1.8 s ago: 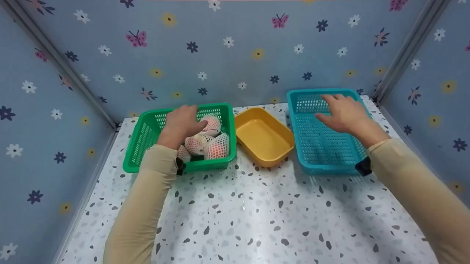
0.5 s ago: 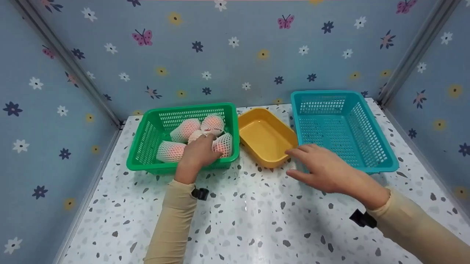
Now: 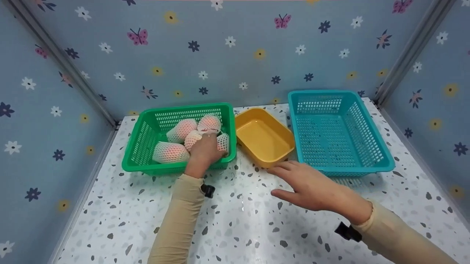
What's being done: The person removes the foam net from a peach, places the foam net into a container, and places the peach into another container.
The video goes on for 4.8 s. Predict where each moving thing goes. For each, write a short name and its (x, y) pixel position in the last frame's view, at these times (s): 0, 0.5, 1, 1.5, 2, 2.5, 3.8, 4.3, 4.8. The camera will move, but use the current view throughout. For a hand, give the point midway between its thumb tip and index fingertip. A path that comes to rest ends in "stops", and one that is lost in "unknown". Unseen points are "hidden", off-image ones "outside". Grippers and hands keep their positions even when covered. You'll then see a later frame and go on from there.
peach: (222, 144) (222, 145) (222, 145) (221, 143) (218, 141) (217, 141) (258, 165) (265, 175) (268, 181)
white foam net: (222, 143) (223, 144) (223, 144) (222, 142) (220, 139) (218, 139) (258, 163) (265, 174) (268, 179)
left hand: (216, 141) (214, 145) (215, 147) (215, 142) (213, 138) (212, 135) (256, 160) (261, 171) (264, 177)
right hand: (262, 177) (256, 187) (260, 190) (262, 191) (264, 191) (267, 191) (276, 186) stops

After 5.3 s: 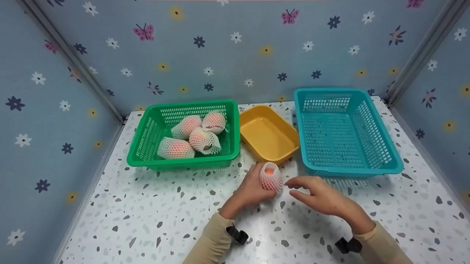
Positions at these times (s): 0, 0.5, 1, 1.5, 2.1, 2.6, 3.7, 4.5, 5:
peach: (271, 180) (271, 180) (270, 181) (268, 184) (268, 184) (268, 184) (267, 189) (261, 173) (261, 173)
white foam net: (271, 178) (271, 178) (270, 179) (268, 181) (268, 181) (266, 183) (270, 180) (268, 131) (263, 126)
left hand: (267, 175) (269, 174) (266, 175) (253, 175) (248, 184) (249, 187) (249, 169) (248, 171) (245, 168)
right hand: (281, 186) (283, 186) (283, 187) (284, 184) (264, 169) (262, 172) (270, 159) (273, 124) (268, 120)

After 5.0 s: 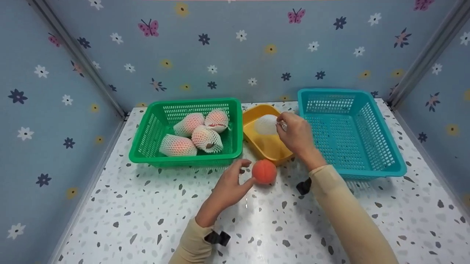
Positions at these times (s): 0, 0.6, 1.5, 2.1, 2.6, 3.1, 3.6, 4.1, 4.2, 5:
white foam net: (267, 125) (264, 125) (264, 137) (263, 137) (261, 137) (261, 138) (267, 142) stops
left hand: (248, 167) (236, 157) (238, 159) (240, 160) (240, 161) (240, 162) (240, 163) (243, 165) (245, 167) (265, 183)
right hand: (271, 119) (265, 123) (263, 145) (258, 142) (256, 145) (256, 145) (257, 140) (259, 162) (259, 167) (252, 171)

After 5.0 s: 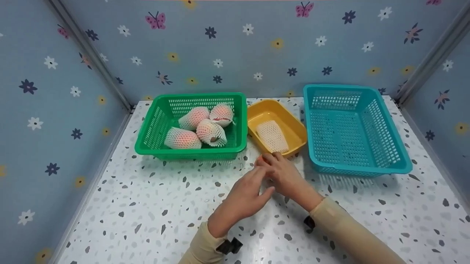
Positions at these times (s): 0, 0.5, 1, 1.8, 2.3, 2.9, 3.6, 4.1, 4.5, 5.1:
peach: hidden hidden (290, 173) (330, 137) (323, 145) (324, 151) (325, 151) stops
left hand: (268, 176) (270, 174) (265, 157) (263, 166) (263, 170) (263, 172) (262, 172) (260, 174) (254, 183) (229, 159)
right hand: (255, 165) (257, 165) (283, 172) (321, 135) (314, 140) (315, 146) (316, 144) (322, 137) (318, 152) (291, 201)

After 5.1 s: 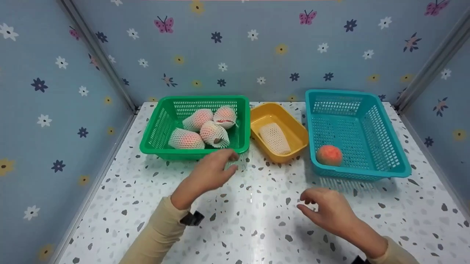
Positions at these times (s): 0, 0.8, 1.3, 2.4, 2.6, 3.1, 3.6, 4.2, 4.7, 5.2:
peach: (225, 117) (225, 117) (230, 117) hidden hidden (231, 109) (232, 114) (238, 139) (257, 159) (269, 171)
white foam net: (225, 117) (225, 117) (232, 117) hidden hidden (233, 107) (235, 114) (239, 139) (258, 159) (271, 170)
left hand: (233, 159) (227, 110) (227, 115) (228, 108) (228, 108) (232, 102) (232, 111) (236, 140) (255, 157) (269, 167)
right hand: (293, 201) (282, 203) (280, 193) (293, 180) (294, 181) (297, 179) (296, 183) stops

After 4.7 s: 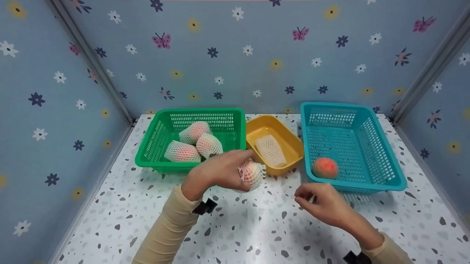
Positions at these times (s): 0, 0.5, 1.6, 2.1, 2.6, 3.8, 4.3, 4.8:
peach: (250, 174) (263, 185) (270, 191) (268, 190) (268, 191) (273, 192) stops
white foam net: (252, 174) (265, 184) (271, 190) stops
left hand: (250, 172) (264, 180) (271, 180) (265, 173) (265, 179) (247, 185) (234, 202) (235, 206)
right hand: (289, 196) (289, 199) (289, 205) (286, 205) (287, 205) (288, 184) (274, 178) (264, 178)

